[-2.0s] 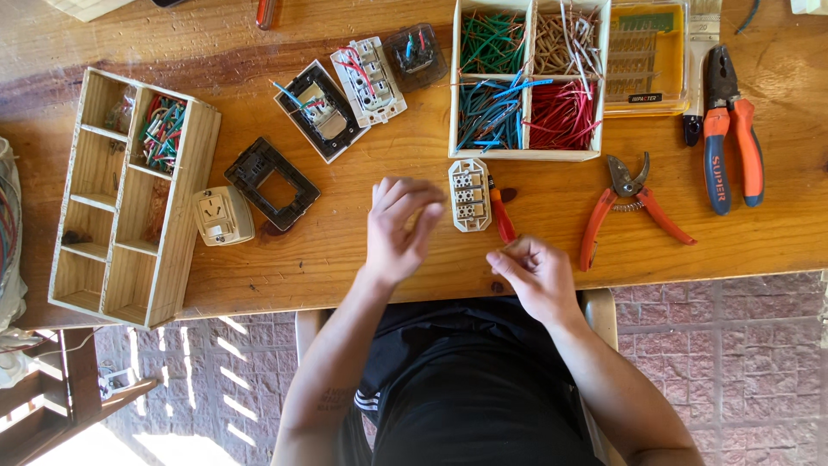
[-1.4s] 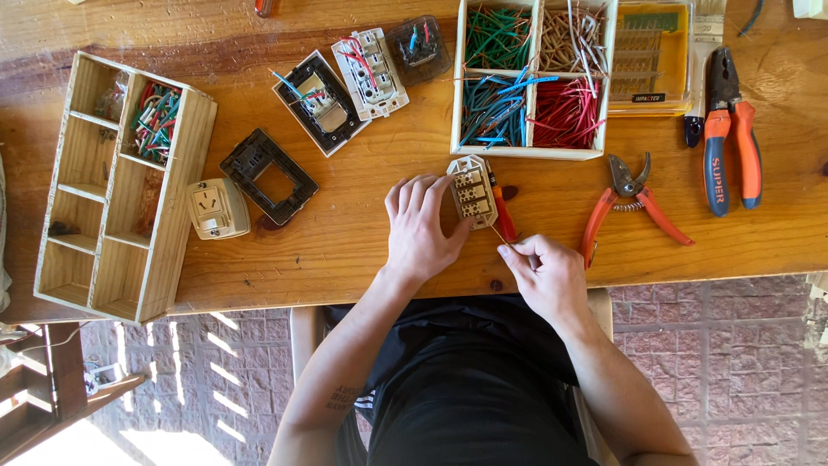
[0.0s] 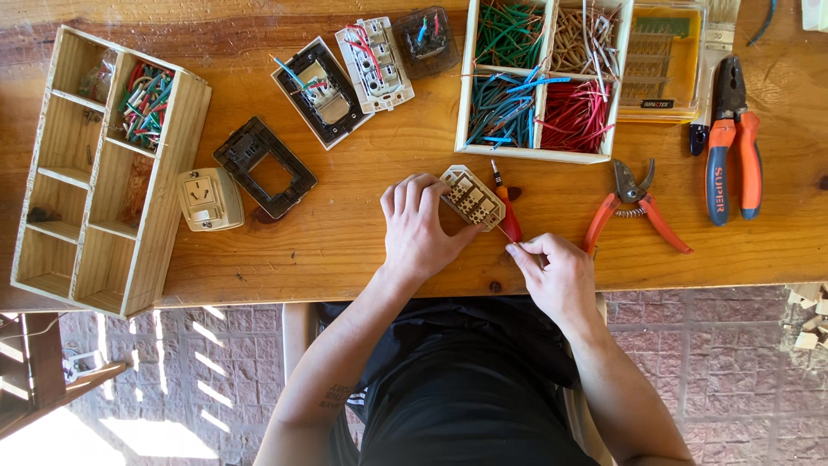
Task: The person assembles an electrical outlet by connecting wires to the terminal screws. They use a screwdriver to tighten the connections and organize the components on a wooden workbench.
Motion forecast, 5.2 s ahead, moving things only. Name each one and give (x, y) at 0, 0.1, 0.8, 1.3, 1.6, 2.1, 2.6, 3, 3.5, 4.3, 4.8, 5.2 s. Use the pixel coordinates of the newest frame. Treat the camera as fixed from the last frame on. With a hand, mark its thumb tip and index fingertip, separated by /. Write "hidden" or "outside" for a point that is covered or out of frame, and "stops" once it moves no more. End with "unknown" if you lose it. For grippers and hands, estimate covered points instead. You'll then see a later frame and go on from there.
right hand: (513, 243)/(523, 248) (513, 243)/(524, 248) (507, 238)/(522, 243) (508, 230)/(514, 233) (512, 229)/(514, 229) (506, 225)/(510, 226) (498, 223)/(506, 224) (500, 222)/(507, 223) (501, 221)/(512, 230) (496, 221)/(510, 229) (491, 219)/(508, 223) (491, 221)/(502, 217)

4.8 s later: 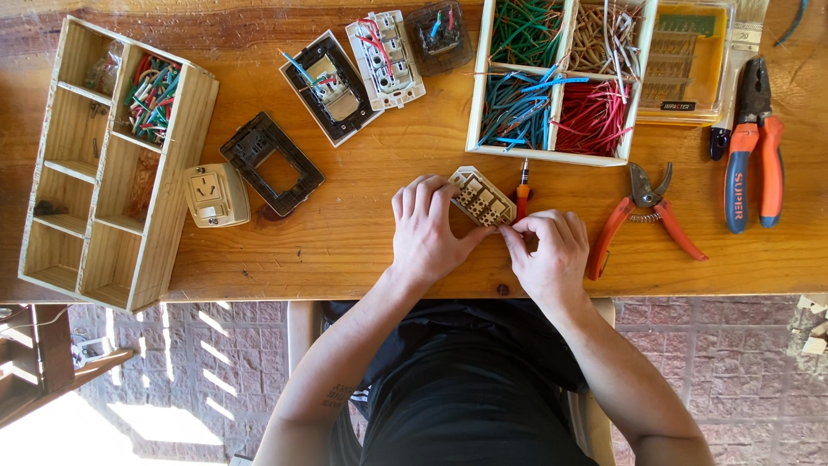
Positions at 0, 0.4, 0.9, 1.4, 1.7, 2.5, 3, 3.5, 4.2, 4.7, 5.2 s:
red screwdriver with yellow collar: (521, 203) (521, 203) (521, 203) (521, 203) (521, 203) (521, 203) (521, 203) (521, 203) (521, 203) (566, 225) (522, 234)
left hand: (483, 233)/(457, 194) (483, 234)/(456, 194) (483, 234)/(457, 194) (485, 235)/(457, 195) (484, 235)/(458, 195) (484, 234)/(457, 195) (491, 232)/(464, 182) (490, 233)/(466, 183) (488, 227)/(461, 180) (478, 231)/(458, 176) (478, 231)/(459, 186)
right hand: (501, 223)/(518, 227) (502, 225)/(512, 221) (515, 226)/(516, 226) (508, 225)/(514, 229) (507, 221)/(514, 226) (505, 222)/(508, 219) (511, 222)/(512, 222) (507, 220)/(510, 222) (503, 237)/(526, 211) (579, 228)/(591, 209) (534, 237)/(534, 212)

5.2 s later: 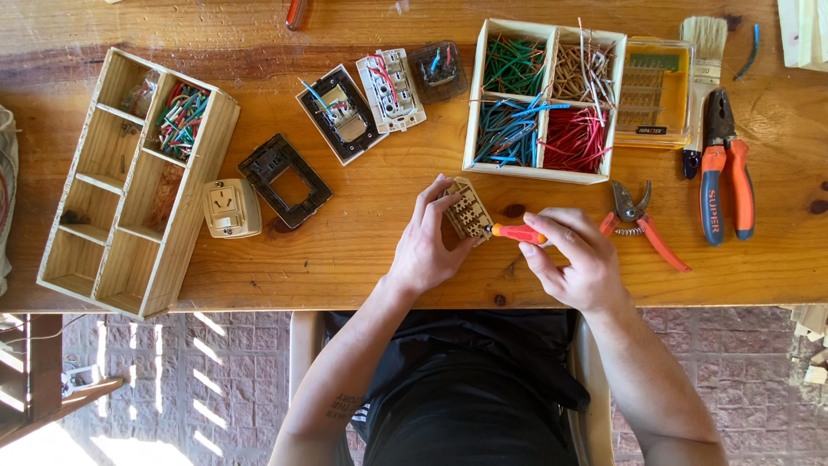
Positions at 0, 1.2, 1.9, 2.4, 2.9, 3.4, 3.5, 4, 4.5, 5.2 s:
red screwdriver with yellow collar: (515, 233) (492, 256) (492, 253) (501, 251) (504, 241) (497, 225) (496, 224) (498, 234) (494, 232) (489, 239)
right hand: (527, 240)/(526, 216) (497, 259)/(487, 254) (502, 255)/(486, 246) (508, 261)/(502, 253) (505, 254)/(497, 239) (511, 228)/(503, 222) (504, 232)/(502, 219) (508, 233)/(480, 235) (501, 238)/(484, 234) (495, 248)/(483, 236)

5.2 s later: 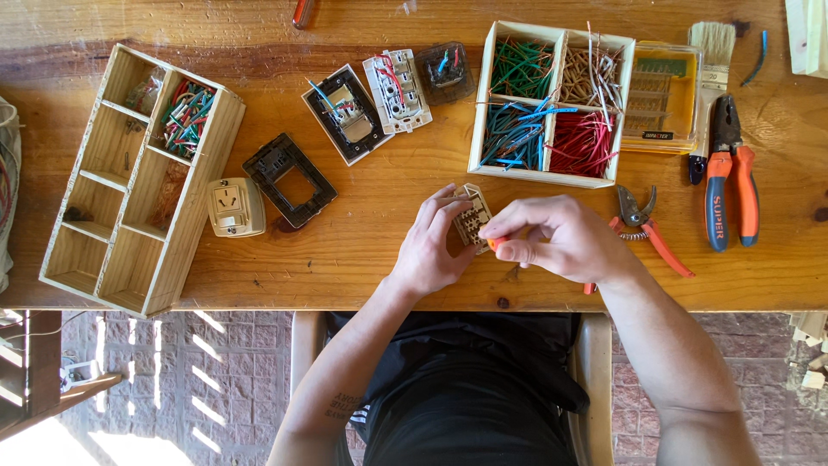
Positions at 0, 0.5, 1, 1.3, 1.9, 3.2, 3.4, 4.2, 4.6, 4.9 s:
red screwdriver with yellow collar: (495, 242) (502, 234) (500, 219) (506, 207) (503, 205) (488, 233) (490, 229) (497, 217) (491, 222) (487, 222)
right hand: (501, 251)/(489, 238) (505, 235)/(479, 237) (510, 224)/(524, 208) (515, 209)/(529, 195) (502, 210)/(518, 197) (486, 254)/(487, 236) (488, 241)/(480, 231) (491, 213)/(493, 209) (477, 218)/(479, 213) (478, 222)/(480, 206)

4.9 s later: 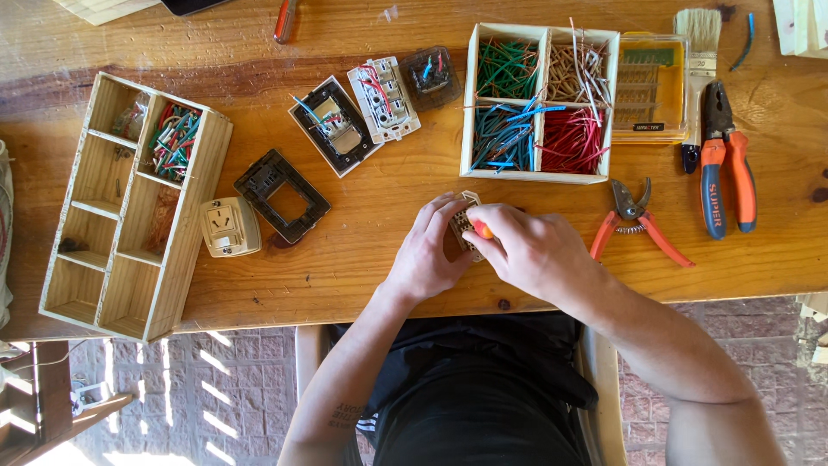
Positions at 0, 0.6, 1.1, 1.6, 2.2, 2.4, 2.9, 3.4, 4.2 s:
white outlet terminal block: (464, 227) (479, 223) stops
red screwdriver with yellow collar: (481, 229) (536, 204) (546, 222) (532, 218) (519, 227) stops
short green wire: hidden hidden (468, 104) (483, 160) (503, 239) (501, 238) (499, 245) (495, 243) (512, 237)
left hand: (471, 258)/(465, 203) (481, 253)/(467, 197) (464, 108)/(455, 93) (482, 172)/(475, 169) (492, 244)/(494, 234) (493, 243)/(501, 242) (491, 244)/(492, 248) (477, 242)/(473, 243) (490, 251)/(500, 251)
right hand: (473, 229)/(473, 214) (517, 205)/(538, 195) (543, 227)/(556, 221) (536, 218)/(547, 207) (512, 230)/(512, 260) (506, 234)/(511, 264) (503, 245)/(506, 259) (512, 246)/(516, 240) (526, 245)/(526, 252)

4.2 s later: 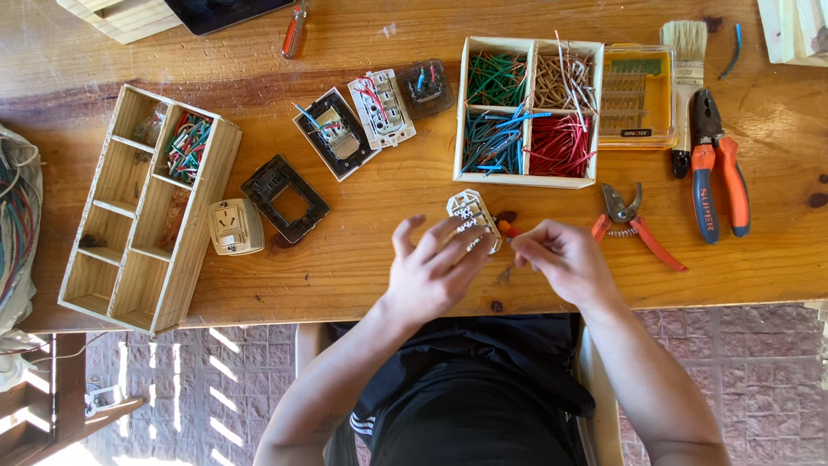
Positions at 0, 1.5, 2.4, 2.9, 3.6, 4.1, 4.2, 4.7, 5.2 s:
short green wire: (502, 238) (492, 244) (493, 243) (490, 241) (491, 243) (493, 243) (489, 253) stops
left hand: (476, 248)/(485, 248) (472, 239)/(475, 245) (472, 235)/(472, 243) (470, 235)/(469, 240) (472, 237)/(469, 240) (477, 240)/(472, 241) (478, 251)/(473, 253) (476, 251)/(475, 242) (471, 253)/(468, 254)
right hand: (515, 246)/(516, 253) (498, 248)/(499, 252) (504, 239)/(496, 254) (504, 238)/(497, 254) (505, 240)/(503, 259) (511, 244)/(510, 242) (513, 251)/(512, 251) (506, 253)/(504, 273) (507, 254)/(505, 250)

